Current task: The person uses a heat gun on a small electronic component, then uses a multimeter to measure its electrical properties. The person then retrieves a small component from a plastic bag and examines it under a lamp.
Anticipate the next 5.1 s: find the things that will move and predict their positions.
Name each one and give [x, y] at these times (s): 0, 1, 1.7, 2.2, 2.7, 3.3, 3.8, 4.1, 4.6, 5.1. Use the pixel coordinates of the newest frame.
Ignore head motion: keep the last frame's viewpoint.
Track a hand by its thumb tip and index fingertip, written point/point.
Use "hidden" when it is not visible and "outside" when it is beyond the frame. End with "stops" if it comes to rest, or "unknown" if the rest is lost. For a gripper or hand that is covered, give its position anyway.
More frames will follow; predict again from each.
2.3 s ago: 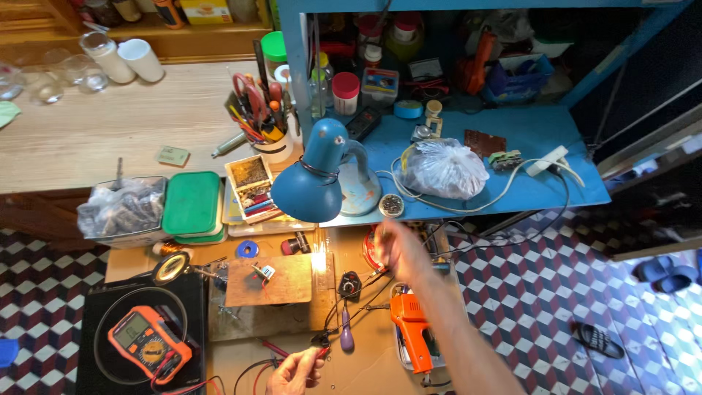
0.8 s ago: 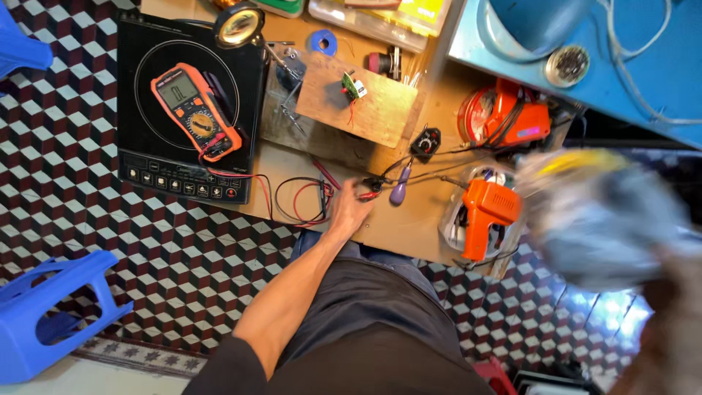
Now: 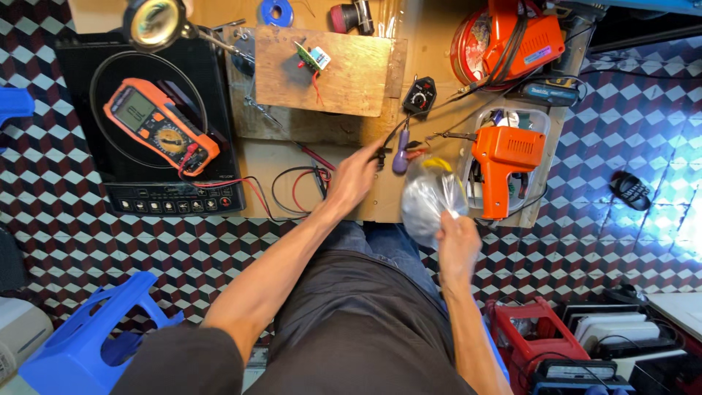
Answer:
large clear plastic bag of components: [433, 200] [429, 198] [429, 198] [429, 198] [429, 198] [429, 198] [429, 198] [429, 198] [430, 178] [366, 200]
small round metal potentiometer: hidden hidden [360, 175] [367, 112] [368, 90] [415, 109] [370, 123] [343, 103] [291, 66] [291, 66]
left hand: [372, 164]/[380, 141] [342, 191]/[340, 186] [347, 172]/[355, 166] [354, 112]/[356, 102] [359, 87]/[355, 79] [343, 70]/[345, 58] [348, 114]/[360, 106] [304, 97]/[311, 90] [284, 78]/[262, 41] [363, 213]/[374, 183]
right hand: [443, 214]/[440, 226] [374, 205]/[379, 198] [370, 172]/[367, 170] [373, 106]/[368, 108] [373, 81]/[367, 87] [444, 74]/[402, 81] [386, 110]/[363, 101] [423, 150]/[407, 133] [428, 194]/[446, 183] [387, 215]/[386, 196]

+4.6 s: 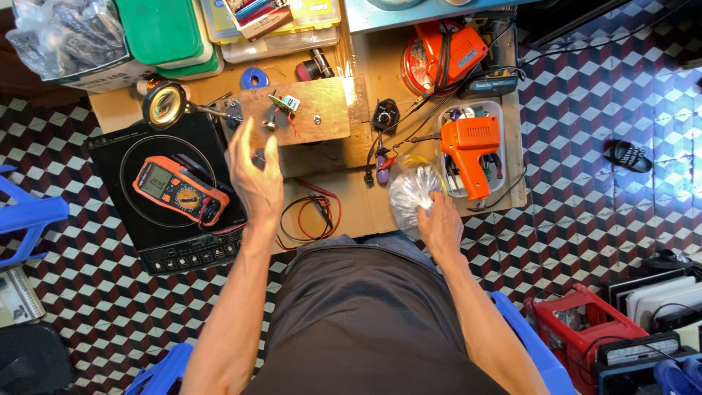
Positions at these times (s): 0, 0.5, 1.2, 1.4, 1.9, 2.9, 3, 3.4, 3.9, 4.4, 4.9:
large clear plastic bag of components: [416, 195] [362, 224] [352, 212] [354, 215] [352, 218] [354, 216] [351, 218] [348, 219] [340, 226] [338, 227] [349, 218]
small knotted plastic bag of parts: hidden hidden hidden hidden hidden hidden hidden [353, 217] [348, 219] [377, 207] [411, 194]
left hand: [273, 142]/[252, 120] [361, 236]/[364, 208] [357, 225]/[356, 209] [357, 224]/[355, 210] [356, 226]/[353, 215] [305, 232]/[307, 221] [299, 223]/[306, 215] [296, 203]/[301, 185] [282, 225]/[288, 191] [302, 232]/[306, 197] [311, 228]/[316, 194]
right hand: [418, 209]/[432, 196] [384, 235]/[379, 218] [376, 209]/[378, 210] [387, 202]/[385, 203] [383, 208]/[380, 197] [420, 199]/[416, 194] [421, 204]/[425, 188] [381, 222]/[376, 193] [357, 227]/[358, 217] [402, 222]/[408, 218] [443, 215]/[449, 212]

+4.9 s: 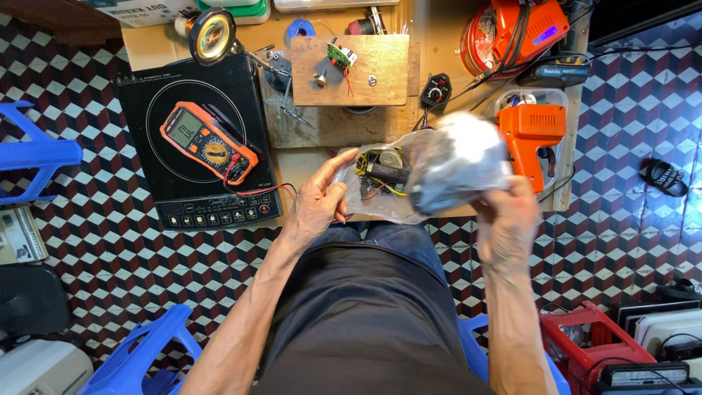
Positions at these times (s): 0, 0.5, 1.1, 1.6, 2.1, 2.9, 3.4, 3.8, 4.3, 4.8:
small knotted plastic bag of parts: [457, 162] [475, 170] [464, 151] stops
black oblong plastic part: [386, 172] [386, 172] [380, 173] [394, 174] hidden hidden [419, 148] [422, 150] [425, 153] [428, 151]
left hand: [344, 187]/[353, 152] [343, 182]/[349, 147] [341, 173]/[341, 133] [333, 160]/[340, 129] [352, 182]/[356, 170] [364, 182]/[384, 169] [377, 174]/[386, 171] [368, 203]/[378, 192] [347, 194]/[346, 196] [373, 192]/[381, 180]
right hand: [490, 188]/[497, 186] [493, 182]/[501, 183] [380, 187]/[381, 164] [403, 187]/[406, 168] [406, 191]/[406, 185] [421, 160]/[429, 162] [424, 163]/[428, 155] [424, 163]/[433, 162] stops

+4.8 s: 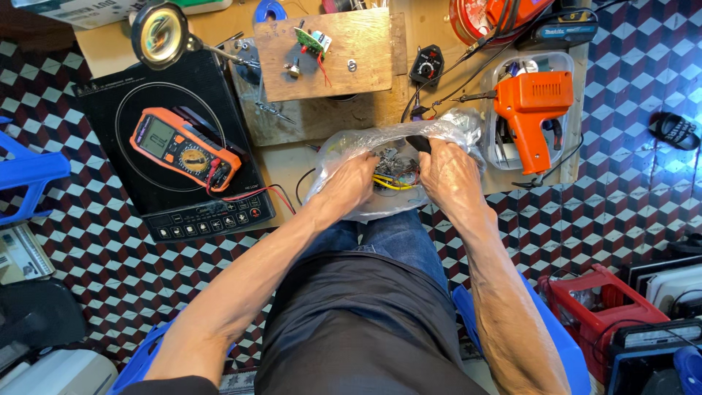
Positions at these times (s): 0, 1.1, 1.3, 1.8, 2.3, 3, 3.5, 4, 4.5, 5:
black oblong plastic part: [419, 144] [425, 139] [424, 142] [422, 147] [420, 151] [414, 160] [414, 160] [412, 159] [414, 157] [417, 155]
tiny round white-faced component: hidden hidden [397, 163] [408, 161] [410, 161] [405, 173] [394, 173] stops
left hand: [367, 181]/[374, 168] [387, 171]/[383, 161] [396, 173]/[395, 153] [404, 171]/[405, 147] [403, 171]/[410, 154] [390, 172]/[403, 175] [380, 171]/[399, 174] [386, 175]/[396, 170] [400, 184]/[395, 151] [395, 180]/[394, 149]
right hand: [423, 151]/[430, 149] [426, 151]/[432, 144] [426, 152]/[431, 148] [424, 155]/[429, 149] [427, 158]/[429, 145] stops

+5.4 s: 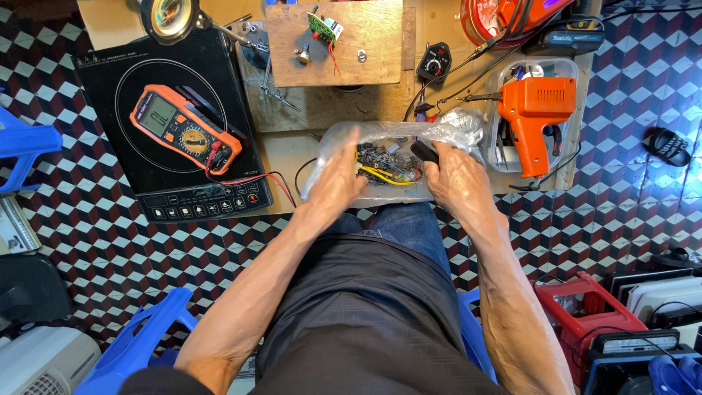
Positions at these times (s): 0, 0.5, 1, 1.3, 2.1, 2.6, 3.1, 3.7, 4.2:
large clear plastic bag of components: [384, 163] [385, 161] [384, 164] [385, 162] [382, 171] [383, 166] [385, 179] stops
small knotted plastic bag of parts: [463, 131] [463, 131] [463, 131] [463, 131] [462, 135] [470, 136] [457, 150] stops
black oblong plastic part: [424, 153] [443, 153] [375, 159] [385, 177] stops
small square metal component: hidden hidden hidden hidden hidden hidden [393, 166] [386, 150] [384, 33]
left hand: [362, 178]/[352, 125] [352, 168]/[365, 120] [360, 171]/[357, 116] [365, 166]/[373, 121] [403, 174]/[405, 169] [409, 168]/[405, 154] [387, 165]/[390, 152] [368, 152]/[377, 133] [375, 50]/[374, 17]
right hand: [428, 160]/[435, 152] [445, 163]/[454, 158] [375, 162]/[375, 144] [479, 172]/[474, 157] [456, 159]/[476, 145] [465, 176]/[479, 164] [460, 175]/[482, 159] [414, 152]/[410, 138] [403, 41]/[397, 43]

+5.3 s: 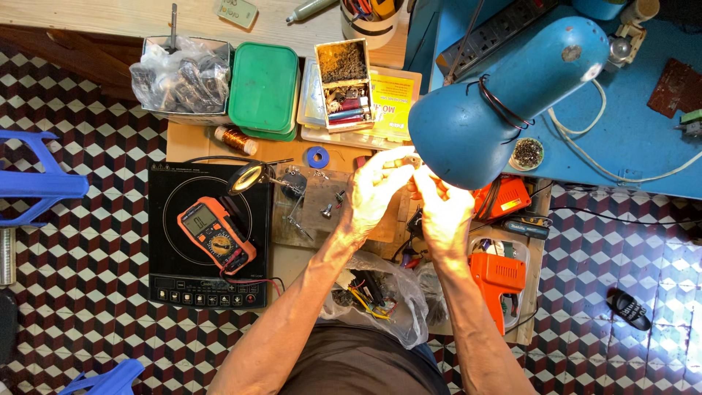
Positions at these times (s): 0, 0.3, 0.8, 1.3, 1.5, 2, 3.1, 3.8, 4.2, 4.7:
left hand: [406, 173]/[410, 151] [405, 168]/[409, 148] [397, 164]/[407, 145] [411, 161]/[418, 151] [402, 151]/[415, 148] [404, 152]/[414, 140] [407, 150]/[424, 146] stops
right hand: [419, 175]/[414, 171] [410, 181]/[416, 169] [412, 178]/[421, 161] [419, 173]/[423, 170] [420, 172]/[425, 169] [427, 170]/[432, 169] stops

